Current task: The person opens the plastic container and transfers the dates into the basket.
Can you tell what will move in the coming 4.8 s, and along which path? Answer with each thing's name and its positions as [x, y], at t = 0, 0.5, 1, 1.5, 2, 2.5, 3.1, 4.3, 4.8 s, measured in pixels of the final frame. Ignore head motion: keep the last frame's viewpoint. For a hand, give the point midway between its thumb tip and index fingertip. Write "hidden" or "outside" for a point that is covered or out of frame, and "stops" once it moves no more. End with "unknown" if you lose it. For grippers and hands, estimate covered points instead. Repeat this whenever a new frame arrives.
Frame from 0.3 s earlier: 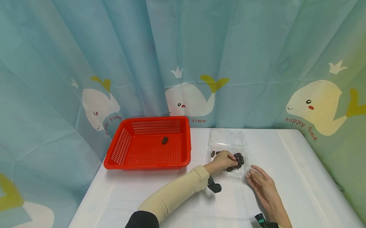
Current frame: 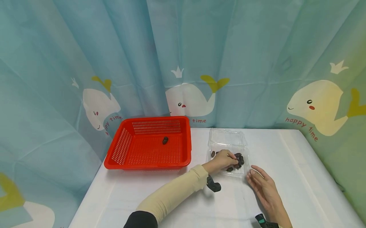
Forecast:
dark brown date: [236, 164] [237, 159] [226, 148] [207, 136] [185, 131] [170, 132] [158, 137] stops
left hand: [238, 163] [240, 157] [230, 144] [209, 133] [188, 127] [171, 130] [158, 134] [160, 137] [158, 134]

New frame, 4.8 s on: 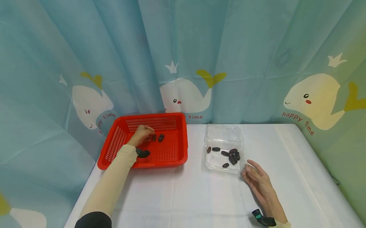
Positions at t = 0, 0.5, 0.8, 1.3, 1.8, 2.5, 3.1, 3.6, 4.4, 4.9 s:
left hand: [154, 132] [156, 127] [161, 125] [172, 128] [187, 131] [208, 143] [221, 153] [227, 158] [229, 164] [228, 166]

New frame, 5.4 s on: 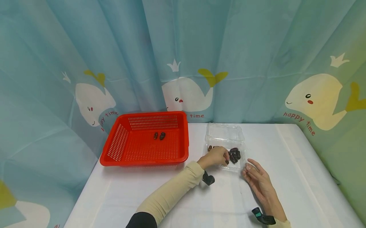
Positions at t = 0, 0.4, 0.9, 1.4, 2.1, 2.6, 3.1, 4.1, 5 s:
dark brown date: [227, 162] [227, 161] [228, 156] [230, 151] [219, 144] [203, 135] [189, 130] [167, 127] [154, 132]
left hand: [227, 165] [227, 164] [229, 160] [233, 152] [221, 145] [204, 137] [189, 131] [167, 126] [154, 129]

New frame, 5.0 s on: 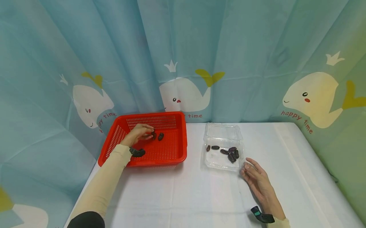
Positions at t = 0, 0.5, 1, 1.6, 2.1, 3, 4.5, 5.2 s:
left hand: [152, 130] [150, 133] [150, 135] [149, 135] [149, 135] [161, 129] [207, 136] [217, 144]

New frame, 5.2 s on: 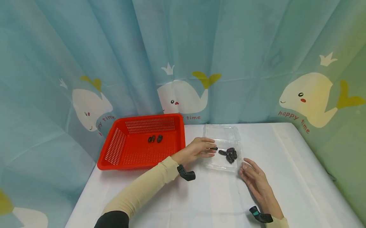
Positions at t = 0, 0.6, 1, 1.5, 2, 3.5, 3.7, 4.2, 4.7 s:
left hand: [215, 145] [220, 149] [219, 151] [221, 152] [226, 152] [232, 160] [233, 160] [233, 162] [234, 166]

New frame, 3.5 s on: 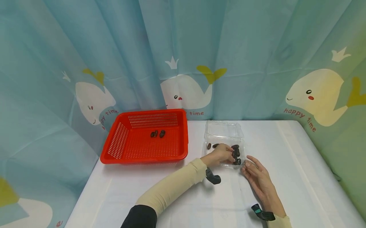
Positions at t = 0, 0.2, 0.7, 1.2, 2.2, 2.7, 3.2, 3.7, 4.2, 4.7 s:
dark brown date: hidden [235, 162] [236, 162] [237, 162] [232, 155] [223, 143] [211, 134] [202, 131] [184, 129] [173, 132]
left hand: [235, 158] [236, 158] [236, 160] [237, 163] [233, 157] [226, 141] [214, 132] [203, 127] [185, 125] [173, 129]

